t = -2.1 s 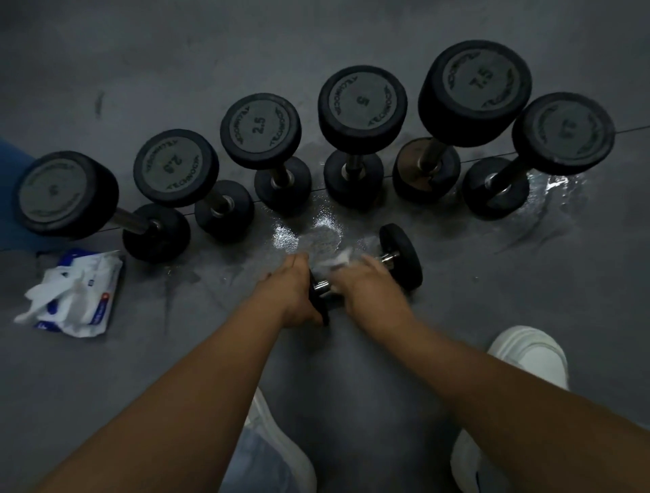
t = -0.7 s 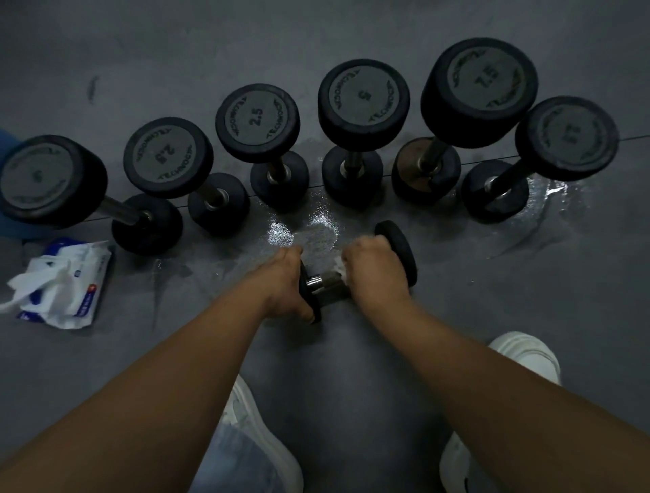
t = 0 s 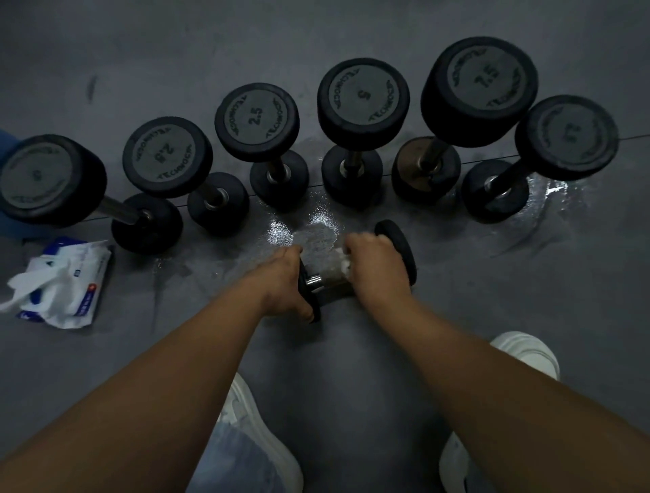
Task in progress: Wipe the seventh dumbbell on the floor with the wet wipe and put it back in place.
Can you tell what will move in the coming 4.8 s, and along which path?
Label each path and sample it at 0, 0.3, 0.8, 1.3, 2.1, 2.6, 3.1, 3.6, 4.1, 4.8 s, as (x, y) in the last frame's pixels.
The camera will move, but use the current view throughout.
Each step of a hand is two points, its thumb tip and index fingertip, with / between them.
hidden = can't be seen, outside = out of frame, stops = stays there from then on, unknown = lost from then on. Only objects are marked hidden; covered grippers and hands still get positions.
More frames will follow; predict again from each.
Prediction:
small black dumbbell with chrome handle: (352, 273) (353, 273) (353, 272) (353, 273) (361, 286) (359, 281) (354, 279) (357, 277) stops
crumpled white wet wipe: (345, 265) (341, 271) (333, 282) (346, 254) (349, 264) (344, 271) (357, 262) hidden hidden (320, 280)
left hand: (313, 322)/(298, 244) (313, 320)/(299, 243) (312, 320)/(299, 244) (312, 321)/(299, 244) (334, 333)/(312, 246) (333, 321)/(304, 250) (327, 325)/(302, 243) (323, 323)/(303, 244) (323, 317)/(305, 242) (319, 297)/(308, 246)
right hand: (347, 261)/(344, 256) (343, 267)/(344, 263) (341, 275)/(333, 273) (342, 275)/(335, 264) (361, 293)/(347, 271) (354, 268)/(348, 261) (369, 262)/(362, 259) (340, 294)/(333, 285) (331, 284)/(324, 275) (327, 295)/(315, 281)

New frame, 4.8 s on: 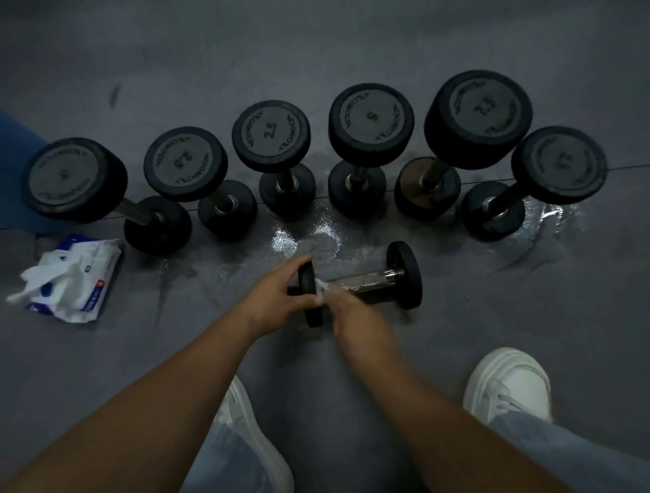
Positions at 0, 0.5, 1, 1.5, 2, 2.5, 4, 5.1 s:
crumpled white wet wipe: (322, 287) (326, 269) (343, 262) (332, 266) (326, 272) (340, 266) (335, 267) (333, 279)
left hand: (320, 303)/(312, 254) (327, 322)/(307, 249) (324, 306)/(309, 244) (324, 327)/(311, 254) (321, 318)/(306, 244) (320, 315)/(309, 243) (317, 313)/(315, 250) (318, 309)/(316, 247)
right hand: (328, 301)/(317, 288) (341, 288)/(328, 263) (365, 284)/(359, 271) (359, 306)/(348, 269) (336, 289)/(335, 285) (357, 272)/(348, 263) (340, 288)/(333, 281) (339, 284)/(332, 279)

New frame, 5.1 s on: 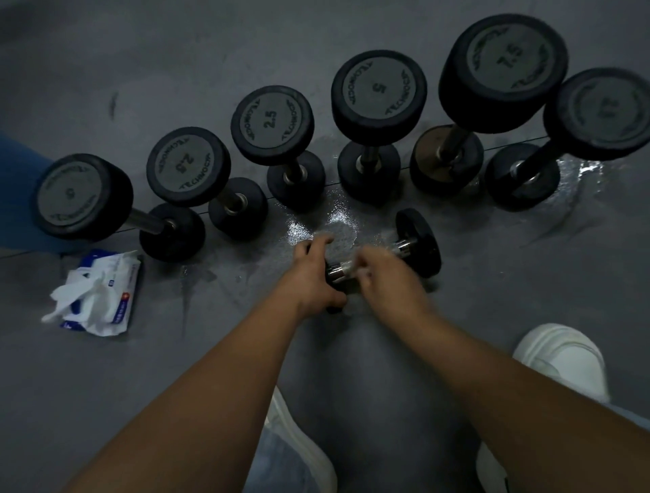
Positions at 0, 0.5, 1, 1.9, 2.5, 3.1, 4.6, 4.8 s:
small black dumbbell with chrome handle: (373, 262) (371, 262) (375, 279) (372, 266) (372, 266) (378, 286) (368, 255) (367, 255)
crumpled white wet wipe: (354, 269) (357, 250) hidden hidden hidden hidden hidden (347, 253)
left hand: (341, 302)/(333, 237) (341, 296)/(329, 238) (352, 330)/(328, 257) (339, 312)/(320, 240) (340, 311)/(322, 239) (343, 315)/(329, 254) (333, 300)/(312, 227) (334, 299)/(310, 228)
right hand: (361, 275)/(353, 270) (365, 256)/(355, 248) (366, 278)/(356, 277) (371, 268)/(358, 262) (351, 284)/(343, 282) (376, 274)/(369, 269) (354, 262)/(346, 256) (351, 261)/(348, 243)

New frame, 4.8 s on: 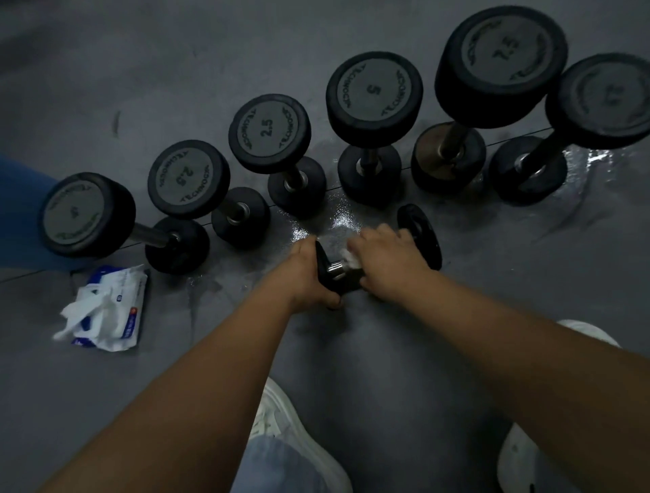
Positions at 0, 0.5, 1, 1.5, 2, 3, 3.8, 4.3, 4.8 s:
small black dumbbell with chrome handle: (372, 258) (389, 290) (378, 268) (375, 265) (374, 264) (372, 275) (371, 275) (390, 283) (385, 273)
crumpled white wet wipe: (350, 257) (365, 293) (360, 283) (356, 274) (351, 265) (360, 268) (356, 265) (373, 266) hidden
left hand: (339, 305)/(312, 234) (367, 333)/(333, 272) (354, 328)/(323, 260) (351, 321)/(320, 247) (351, 318)/(322, 253) (354, 328)/(315, 258) (357, 336)/(326, 249) (359, 322)/(336, 257) (362, 331)/(331, 256)
right hand: (356, 266)/(352, 247) (371, 304)/(368, 292) (360, 286)/(355, 283) (349, 293)/(343, 283) (360, 279)/(354, 265) (371, 288)/(361, 270) (366, 267)/(357, 262) (370, 264)/(380, 265) (367, 297)/(362, 289)

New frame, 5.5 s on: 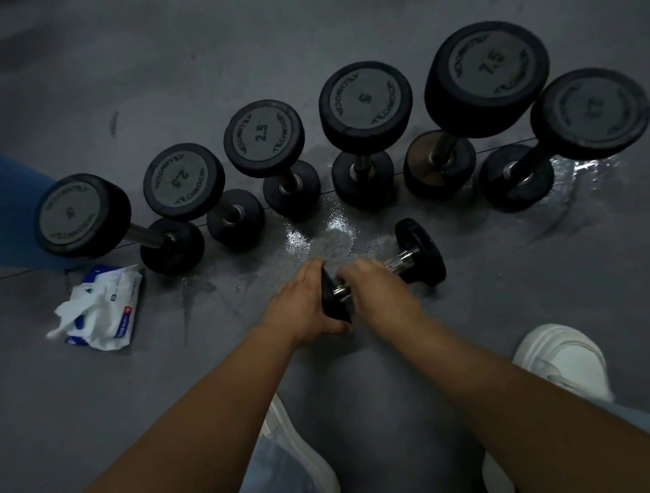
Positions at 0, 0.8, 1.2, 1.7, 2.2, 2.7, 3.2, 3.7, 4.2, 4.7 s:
small black dumbbell with chrome handle: (376, 276) (375, 276) (375, 275) (376, 277) (374, 275) (375, 277) (377, 280) (377, 284) (379, 287) (382, 292)
crumpled white wet wipe: hidden (372, 293) (397, 286) (401, 268) (404, 249) (402, 251) (402, 255) (382, 263) (377, 272) (372, 281)
left hand: (353, 333)/(323, 259) (355, 333)/(324, 259) (355, 333)/(324, 259) (354, 334)/(324, 260) (354, 333)/(324, 259) (354, 335)/(324, 258) (356, 339)/(325, 261) (348, 333)/(326, 262) (344, 335)/(329, 261) (340, 330)/(336, 255)
right hand: (357, 285)/(343, 276) (370, 289)/(373, 286) (396, 279)/(403, 268) (355, 290)/(345, 286) (392, 301)/(400, 254) (396, 293)/(396, 253) (399, 298)/(396, 261) (371, 309)/(357, 281) (378, 278)/(372, 270) (372, 282)/(385, 258)

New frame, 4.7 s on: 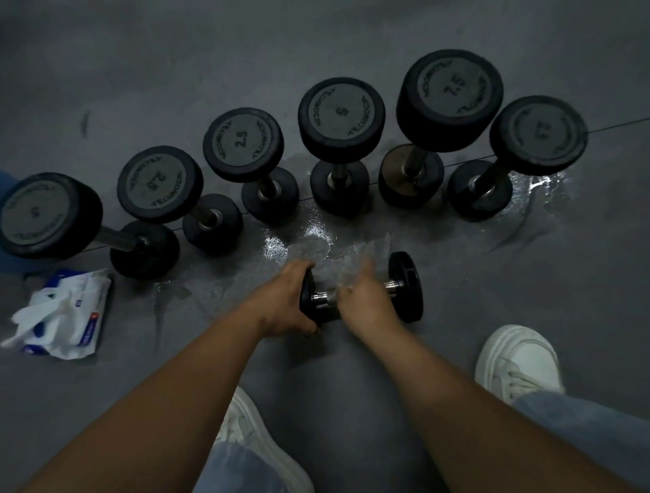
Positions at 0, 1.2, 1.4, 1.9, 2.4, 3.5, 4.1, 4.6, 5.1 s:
small black dumbbell with chrome handle: (356, 295) (356, 294) (356, 292) (361, 301) (350, 289) (347, 283) stops
crumpled white wet wipe: (347, 285) (331, 288) (325, 285) (337, 278) (348, 271) (330, 285) (343, 297) (343, 307) (331, 276)
left hand: (316, 333)/(313, 259) (316, 332)/(314, 260) (315, 329)/(312, 257) (331, 340)/(312, 290) (344, 352)/(300, 282) (333, 343)/(298, 277) stops
right hand: (347, 285)/(360, 263) (337, 289)/(331, 279) (332, 295)/(327, 286) (353, 304)/(343, 302) (356, 303)/(339, 283) (335, 289)/(328, 285) (347, 307)/(340, 303) (344, 311)/(338, 307) (329, 277)/(327, 275)

